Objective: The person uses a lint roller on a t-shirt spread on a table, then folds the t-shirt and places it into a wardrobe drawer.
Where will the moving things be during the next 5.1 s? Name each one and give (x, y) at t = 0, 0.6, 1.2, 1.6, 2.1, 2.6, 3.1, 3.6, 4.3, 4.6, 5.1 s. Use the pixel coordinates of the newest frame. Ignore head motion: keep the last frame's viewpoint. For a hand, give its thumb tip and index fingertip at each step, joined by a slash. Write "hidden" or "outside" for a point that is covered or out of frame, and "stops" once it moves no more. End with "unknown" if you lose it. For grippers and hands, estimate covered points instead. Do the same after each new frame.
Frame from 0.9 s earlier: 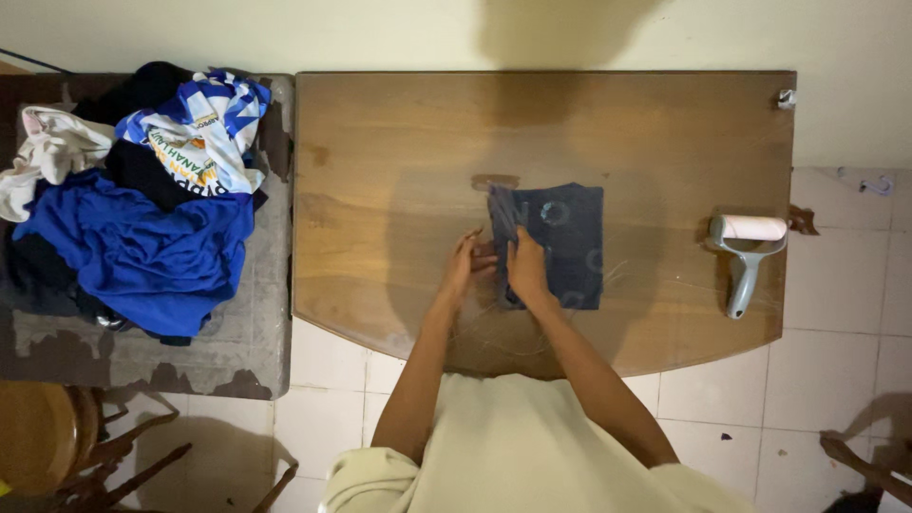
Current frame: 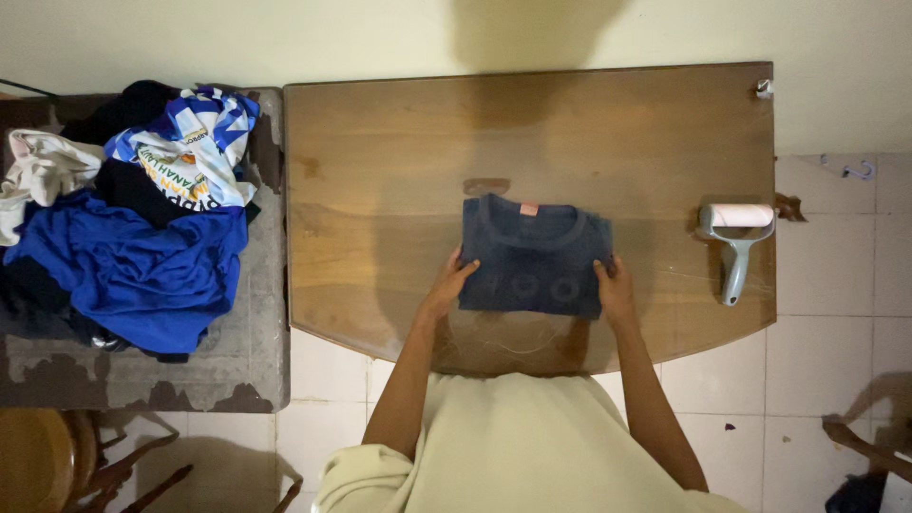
dark blue t-shirt: (534, 259) (528, 270) (520, 273) (508, 271) (506, 287) (529, 371) outside outside outside outside outside
left hand: (477, 261)/(467, 247) (459, 296)/(451, 280) (457, 271)/(441, 252) (462, 268)/(448, 254) (462, 278)/(460, 255) (500, 340)/(516, 297) (588, 494)/(615, 447) outside outside outside outside
right hand: (596, 261)/(599, 254) (594, 307)/(607, 301) (594, 258)/(604, 262) (557, 275)/(578, 272) (549, 299)/(572, 280) (560, 404)/(588, 389) outside outside outside outside outside

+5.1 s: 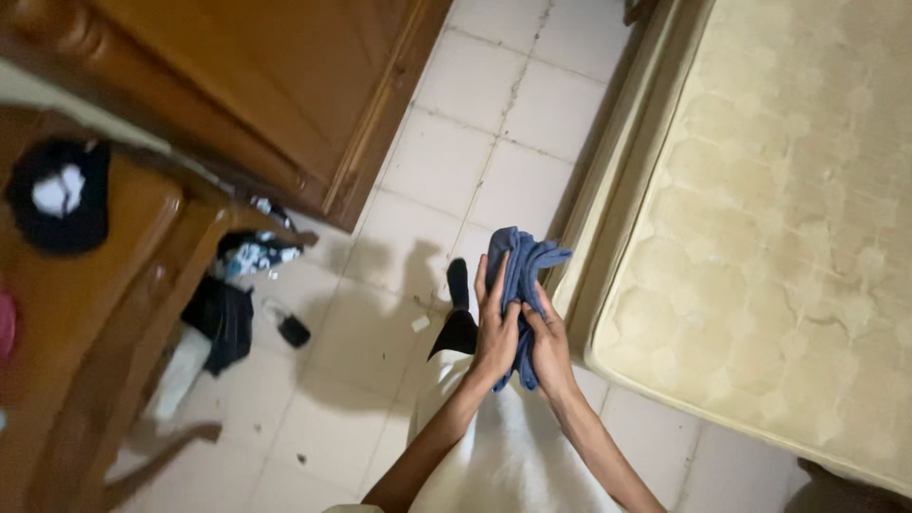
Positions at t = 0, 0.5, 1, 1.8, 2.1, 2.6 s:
dark blue t-shirt: (522, 296) (500, 304) (551, 314) (515, 416) (494, 442) outside
left hand: (512, 301)/(507, 259) (485, 305)/(480, 269) (525, 304)/(526, 271) (484, 401)/(486, 371) (455, 450)/(448, 415) outside
right hand: (529, 309)/(530, 279) (507, 310)/(510, 284) (567, 315)/(571, 288) (543, 406)/(540, 379) (524, 421)/(509, 398) (451, 473)/(430, 457)

